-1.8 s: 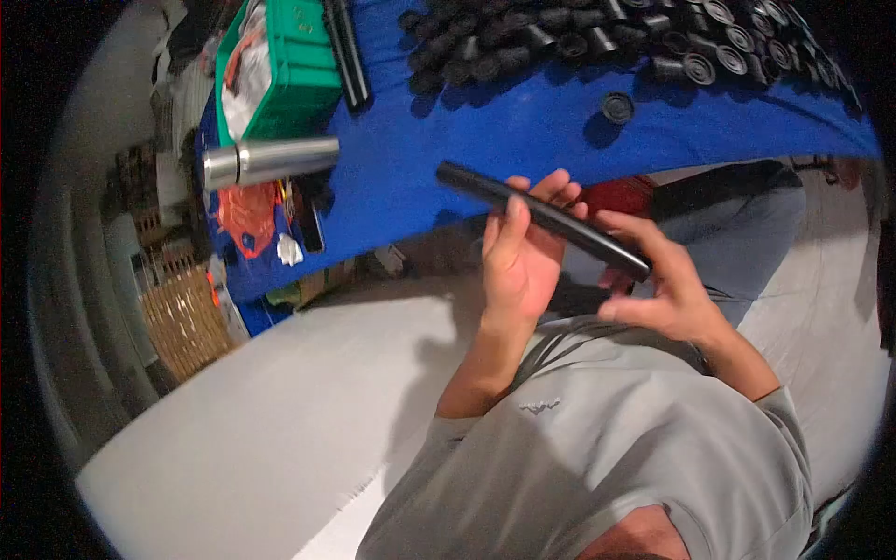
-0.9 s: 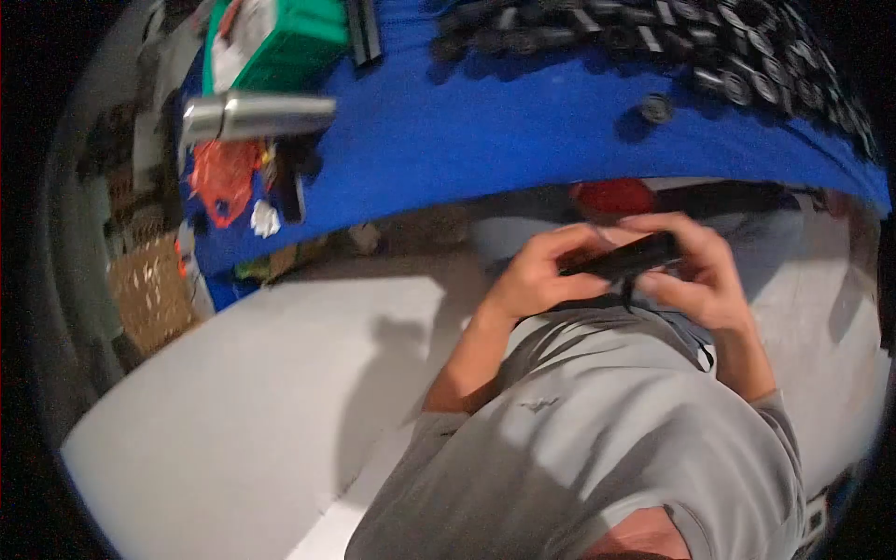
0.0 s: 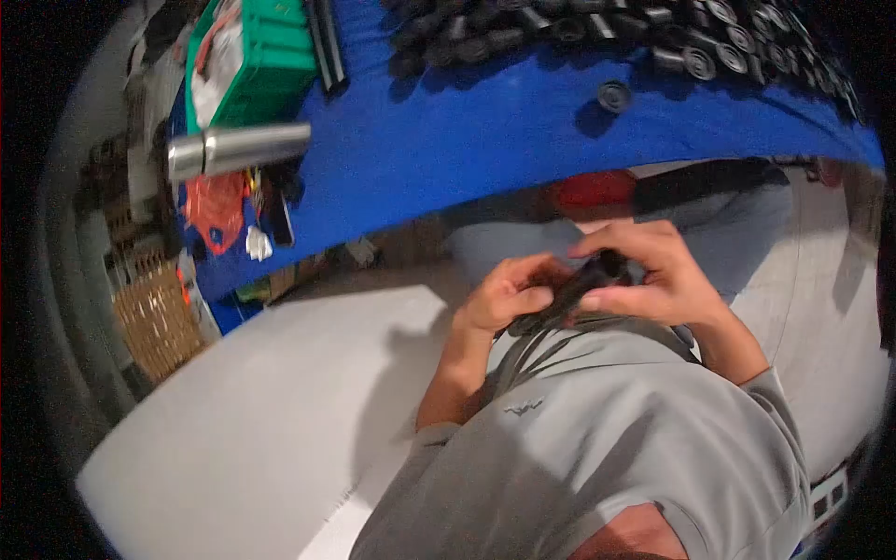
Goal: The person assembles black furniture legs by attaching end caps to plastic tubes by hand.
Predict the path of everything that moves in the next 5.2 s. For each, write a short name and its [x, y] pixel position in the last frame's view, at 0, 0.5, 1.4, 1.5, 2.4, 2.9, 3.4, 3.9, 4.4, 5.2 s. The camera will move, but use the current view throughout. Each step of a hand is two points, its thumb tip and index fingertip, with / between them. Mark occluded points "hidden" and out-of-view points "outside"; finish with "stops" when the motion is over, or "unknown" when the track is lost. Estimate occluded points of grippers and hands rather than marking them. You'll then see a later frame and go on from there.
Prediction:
black plastic tube: [571, 294] [564, 264] [463, 204] [450, 214] [463, 108] [466, 114] [463, 107] [483, 120] stops
black end cap: [613, 97] [613, 97] [613, 97] [618, 98] [603, 105] [606, 114] [602, 112] [628, 126] [625, 119] [623, 129]
left hand: [552, 307]/[571, 279] [545, 261]/[539, 234] [404, 213]/[437, 185] [393, 222]/[428, 196] [496, 106]/[468, 85] [518, 110]/[488, 92] [514, 105]/[492, 90] [435, 128]/[432, 106] [437, 123]/[431, 106] [443, 129]/[433, 112]
right hand: [585, 301]/[584, 257] [588, 265]/[581, 231] [633, 139]/[594, 85] [629, 134]/[592, 87] [584, 125]/[577, 88] [585, 131]/[582, 98] [579, 126]/[577, 94] [589, 135]/[591, 112] [588, 130]/[593, 106] [581, 141]/[584, 124]

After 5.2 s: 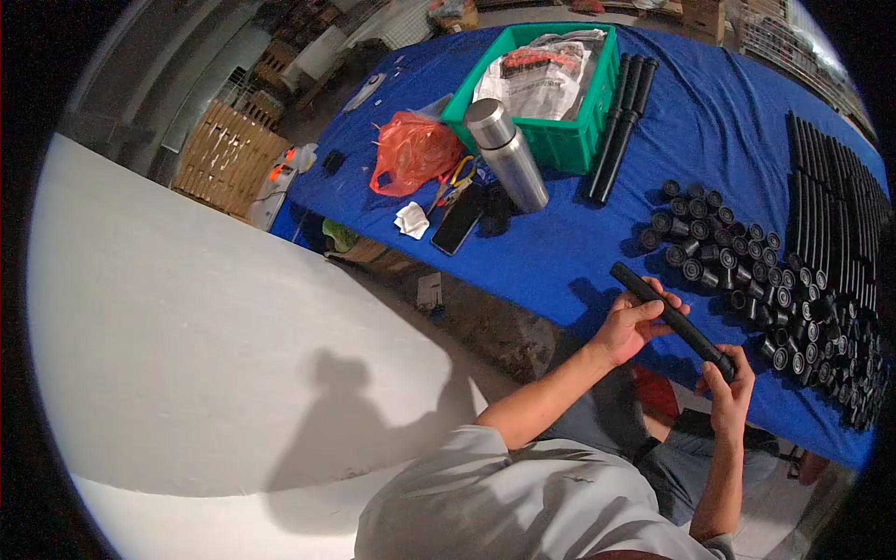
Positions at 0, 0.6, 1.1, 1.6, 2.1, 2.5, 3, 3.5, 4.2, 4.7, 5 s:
left hand: [658, 303]/[657, 288] [666, 310]/[665, 290] [665, 312]/[662, 288] [668, 312]/[666, 294] [667, 312]/[666, 295] [666, 310]/[665, 293] [663, 312]/[668, 291] [662, 316]/[664, 295] [667, 319]/[668, 298] stops
right hand: [708, 362]/[713, 354] [707, 359]/[719, 346] [705, 355]/[711, 347] [704, 360]/[708, 349] [706, 361]/[714, 347] [702, 358]/[706, 346] [703, 366]/[720, 334] [702, 355]/[713, 339] [703, 357]/[712, 342] [707, 358]/[722, 338] [703, 358]/[714, 342]

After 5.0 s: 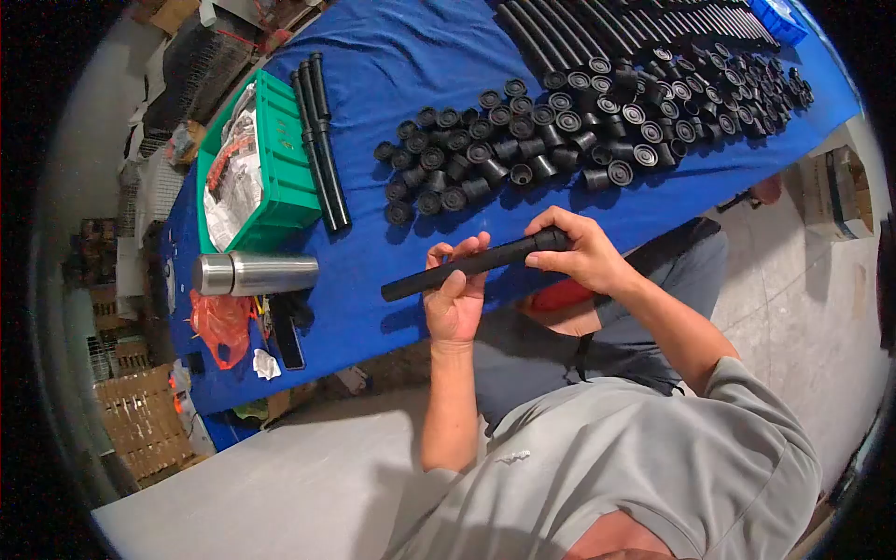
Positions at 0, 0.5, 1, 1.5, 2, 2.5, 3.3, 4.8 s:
black plastic tube: [473, 265] [492, 255] [494, 264] [493, 269] [344, 108] [338, 81] [332, 72] [331, 80]
black end cap: [553, 241] [574, 232] [568, 237] [566, 236] [342, 56] [334, 46] [329, 48] [327, 50]
black plastic tube: [521, 41] [521, 41] [521, 41] [521, 41] [521, 41] [521, 41] [521, 41] [460, 39]
left hand: [462, 277]/[448, 249] [394, 283]/[394, 259] [429, 291]/[434, 277] [492, 292]/[490, 260] [348, 91]/[329, 69] [339, 66]/[329, 55] [363, 48]/[346, 36] [472, 38]/[442, 24]
right hand: [529, 262]/[528, 236] [550, 251]/[546, 230] [549, 258]/[543, 239] [559, 266]/[547, 228] [458, 338]/[459, 321] [458, 328]/[460, 313] stops

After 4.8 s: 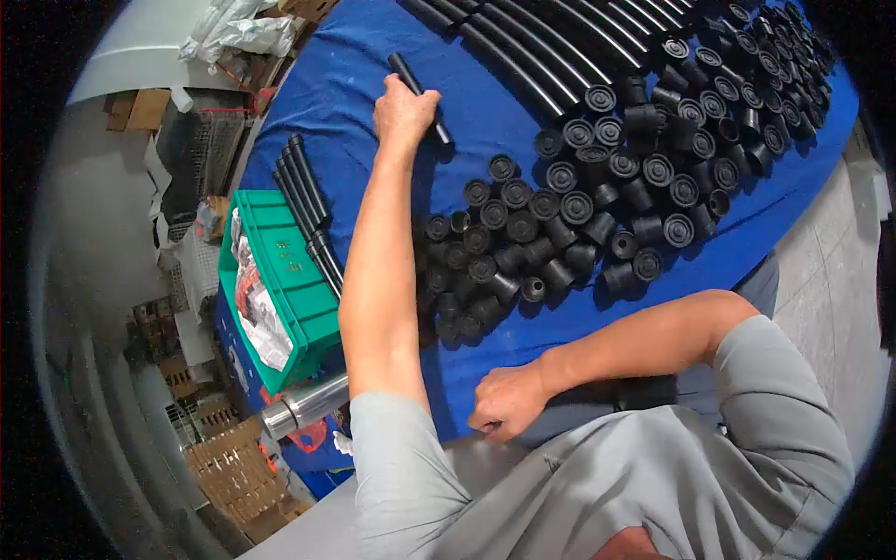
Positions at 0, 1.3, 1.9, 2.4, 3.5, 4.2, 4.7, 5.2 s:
black plastic tube: [420, 99] [512, 338] [509, 339] [510, 341] [497, 337] [494, 317] stops
bunch of black plastic tubes: hidden [652, 15] [623, 2] outside [611, 66] [510, 392] [513, 364] [511, 350]
left hand: [433, 94]/[394, 84] [523, 361]/[520, 342] [523, 362]/[520, 341] [522, 361]/[519, 341] [510, 367]/[508, 355] [526, 420]/[473, 392] [541, 378]/[518, 351] [547, 360]/[515, 332]
right hand: [493, 442]/[498, 426] outside outside outside [762, 127]/[740, 111] [576, 354]/[572, 343] [642, 338]/[630, 280] outside

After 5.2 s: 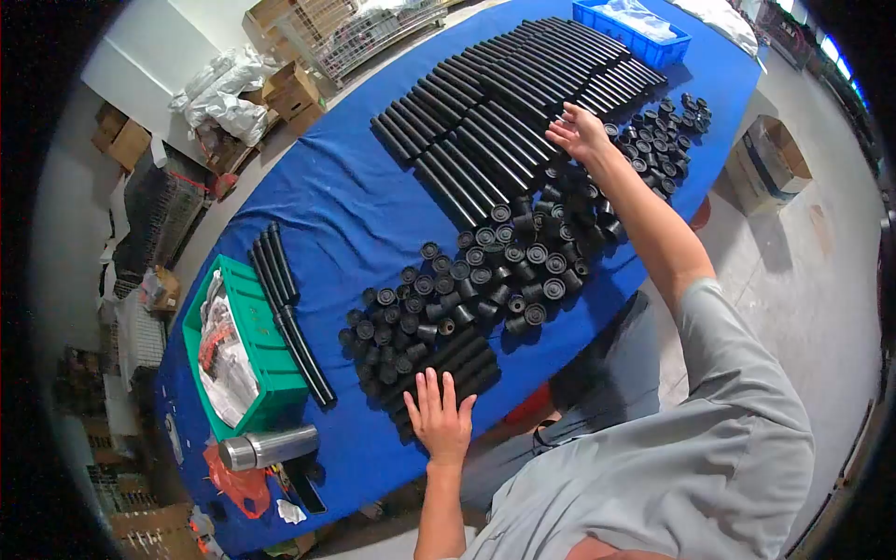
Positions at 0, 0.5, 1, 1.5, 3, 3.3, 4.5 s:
bunch of black plastic tubes: [550, 130] [547, 122] [526, 109] [511, 79] [460, 419] stops
black plastic tube: hidden hidden hidden hidden [470, 434] [472, 434] [441, 435]
left hand: [473, 397]/[446, 374] [474, 397]/[446, 374] [474, 396]/[446, 374] [473, 396]/[447, 374] [466, 450]/[462, 433] [465, 451]/[465, 436] [457, 470]/[441, 450]
right hand: [563, 101]/[562, 115] [561, 99]/[558, 102] [549, 92]/[543, 96] [553, 88]/[544, 90] [514, 392]/[505, 378] [524, 400]/[517, 386] [535, 363]/[525, 333]

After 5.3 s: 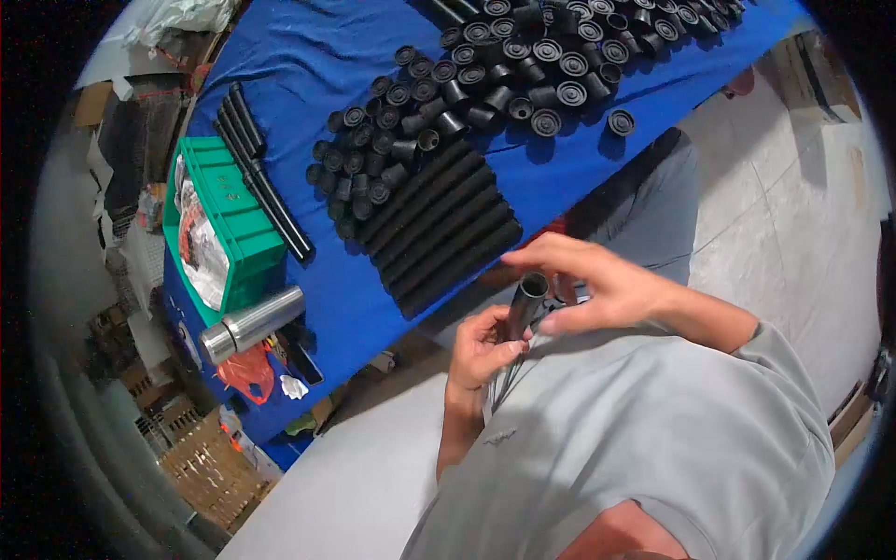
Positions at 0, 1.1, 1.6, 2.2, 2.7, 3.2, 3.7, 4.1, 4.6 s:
black plastic tube: [522, 311] [503, 311] [488, 335] [485, 339] [491, 330] [441, 322] [430, 328] [403, 330] [436, 322]
black end cap: [620, 125] [620, 125] [620, 125] [620, 125] [620, 125] [620, 125] [625, 123] [589, 195] [533, 286]
left hand: [518, 346]/[523, 320] [403, 356]/[408, 328] [451, 349]/[460, 334] [473, 365]/[493, 347] [427, 382]/[441, 351] [442, 334]/[438, 303] [427, 348]/[419, 313] [407, 342]/[401, 310] [464, 315]/[444, 292]
right hand: [547, 327]/[510, 268] [552, 309]/[540, 276] [520, 345]/[481, 315] [499, 338]/[486, 310] [517, 329]/[505, 302] [607, 156]/[629, 110] [623, 137]/[628, 109] [582, 214]/[572, 168] [532, 308]/[513, 271]

